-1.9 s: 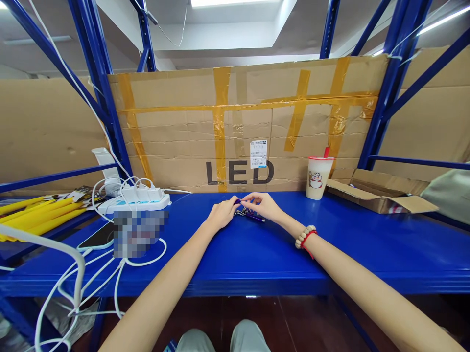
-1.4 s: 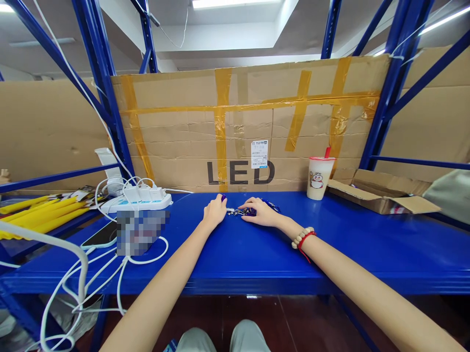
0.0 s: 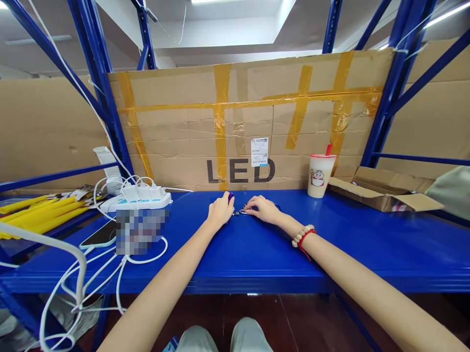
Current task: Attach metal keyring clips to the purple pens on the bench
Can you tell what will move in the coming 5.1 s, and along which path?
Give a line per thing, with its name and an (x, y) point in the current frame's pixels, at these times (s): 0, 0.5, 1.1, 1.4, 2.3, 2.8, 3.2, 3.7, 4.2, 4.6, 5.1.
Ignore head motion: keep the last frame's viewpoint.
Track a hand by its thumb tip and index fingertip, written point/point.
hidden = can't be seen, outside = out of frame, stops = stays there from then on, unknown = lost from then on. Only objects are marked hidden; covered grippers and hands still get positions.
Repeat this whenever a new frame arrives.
purple pen barrel: (231, 197) (240, 201) (238, 197) (223, 190) (234, 200) (235, 200) (236, 199) (241, 199) (244, 201) (249, 203) (246, 200)
small metal clip piece: (242, 211) (246, 200) (244, 193) hidden hidden hidden (241, 211) (245, 196) (248, 200) (252, 201) (248, 198)
left hand: (234, 197)/(231, 198) (243, 203)/(243, 203) (240, 199)/(240, 199) (225, 190)/(226, 191) (239, 200)/(237, 202) (239, 200)/(238, 201) (239, 199)/(238, 200) (242, 201)/(244, 201) (244, 204)/(249, 200) (248, 206)/(254, 200) (245, 202)/(250, 197)
right hand: (246, 210)/(244, 212) (246, 200)/(247, 202) (246, 191)/(243, 196) (244, 205)/(241, 201) (242, 217)/(241, 216) (240, 216)/(239, 216) (239, 213)/(242, 213) (246, 195)/(244, 197) (248, 199)/(248, 201) (249, 202)/(253, 204) (248, 199)/(247, 198)

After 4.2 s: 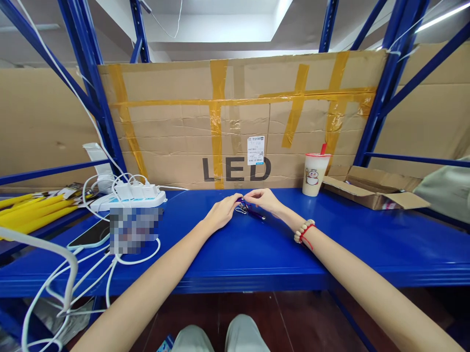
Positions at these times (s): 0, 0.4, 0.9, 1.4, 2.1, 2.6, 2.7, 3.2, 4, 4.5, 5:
left hand: (240, 203)/(245, 198) (244, 205)/(249, 199) (241, 201)/(246, 196) (245, 204)/(249, 205) (244, 208)/(248, 210) (244, 205)/(249, 201) (244, 204)/(248, 200) (241, 202)/(245, 201) (244, 207)/(249, 204) stops
right hand: (244, 198)/(243, 200) (244, 201)/(248, 203) (243, 197)/(243, 197) (246, 203)/(245, 198) (246, 208)/(247, 205) (244, 201)/(248, 203) (243, 198)/(249, 202) (245, 199)/(244, 195) (247, 204)/(246, 204) (246, 204)/(246, 204) (245, 199)/(246, 199)

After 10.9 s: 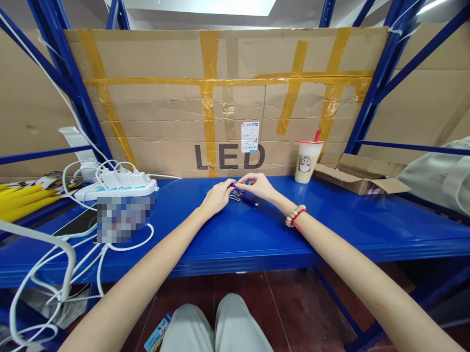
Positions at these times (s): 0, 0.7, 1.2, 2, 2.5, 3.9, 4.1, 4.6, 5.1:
purple pen barrel: (232, 185) (233, 190) (234, 186) (234, 191) (228, 185) (224, 180) (215, 178) (208, 178) (215, 179)
small metal clip piece: (236, 184) (238, 189) (237, 185) (238, 190) (242, 183) (235, 192) (232, 197) (224, 199) (239, 184)
left hand: (234, 187)/(238, 185) (236, 193)/(239, 193) (234, 188)/(239, 188) (238, 192)/(239, 194) (231, 186)/(233, 186) (226, 181)/(226, 181) (217, 177)/(218, 178) (210, 176)/(213, 178) (223, 179)/(219, 177)
right hand: (236, 186)/(237, 184) (237, 190)/(240, 192) (236, 188)/(238, 187) (237, 189)/(239, 192) (241, 184)/(244, 186) (235, 197)/(235, 197) (233, 201)/(231, 194) (226, 205)/(222, 201) (242, 187)/(238, 185)

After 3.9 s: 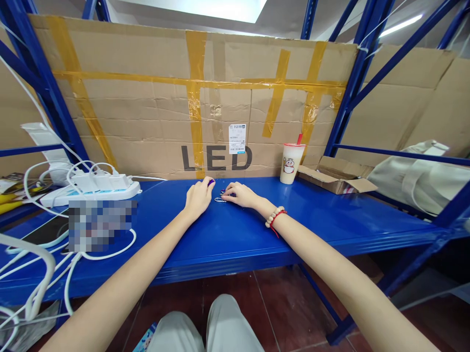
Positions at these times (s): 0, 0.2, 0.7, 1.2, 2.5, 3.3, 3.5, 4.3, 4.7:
purple pen barrel: (211, 182) (201, 179) (194, 179) (202, 181) (210, 186) (219, 193) stops
small metal clip piece: (222, 194) (219, 199) (211, 201) (226, 185) (222, 192) stops
left hand: (213, 182)/(213, 182) (204, 179)/(205, 179) (197, 177)/(200, 180) (210, 180)/(206, 178) (215, 185)/(219, 186) (221, 194)/(227, 191) stops
right hand: (222, 199)/(222, 199) (220, 203)/(218, 195) (212, 207)/(209, 202) (229, 188)/(225, 186) (224, 192)/(224, 193) (223, 193)/(225, 194) (222, 192)/(223, 194) (223, 189)/(225, 190) (225, 189)/(227, 191)

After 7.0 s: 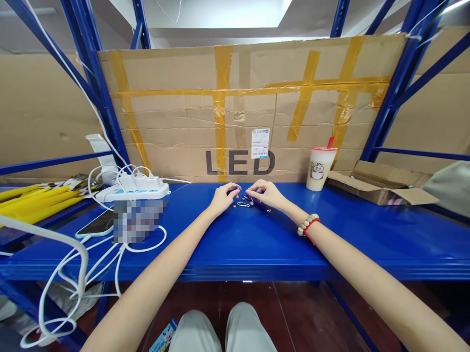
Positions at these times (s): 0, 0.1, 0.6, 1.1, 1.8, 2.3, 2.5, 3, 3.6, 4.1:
purple pen barrel: (234, 190) (230, 188) (238, 196) stops
left hand: (238, 190)/(241, 190) (236, 188)/(239, 188) (245, 194)/(246, 198) (249, 192)/(247, 196) (251, 200)/(249, 203) (250, 203)/(248, 199) (250, 201)/(248, 197) (249, 192)/(247, 195) (251, 204)/(248, 201) (249, 200)/(249, 195)

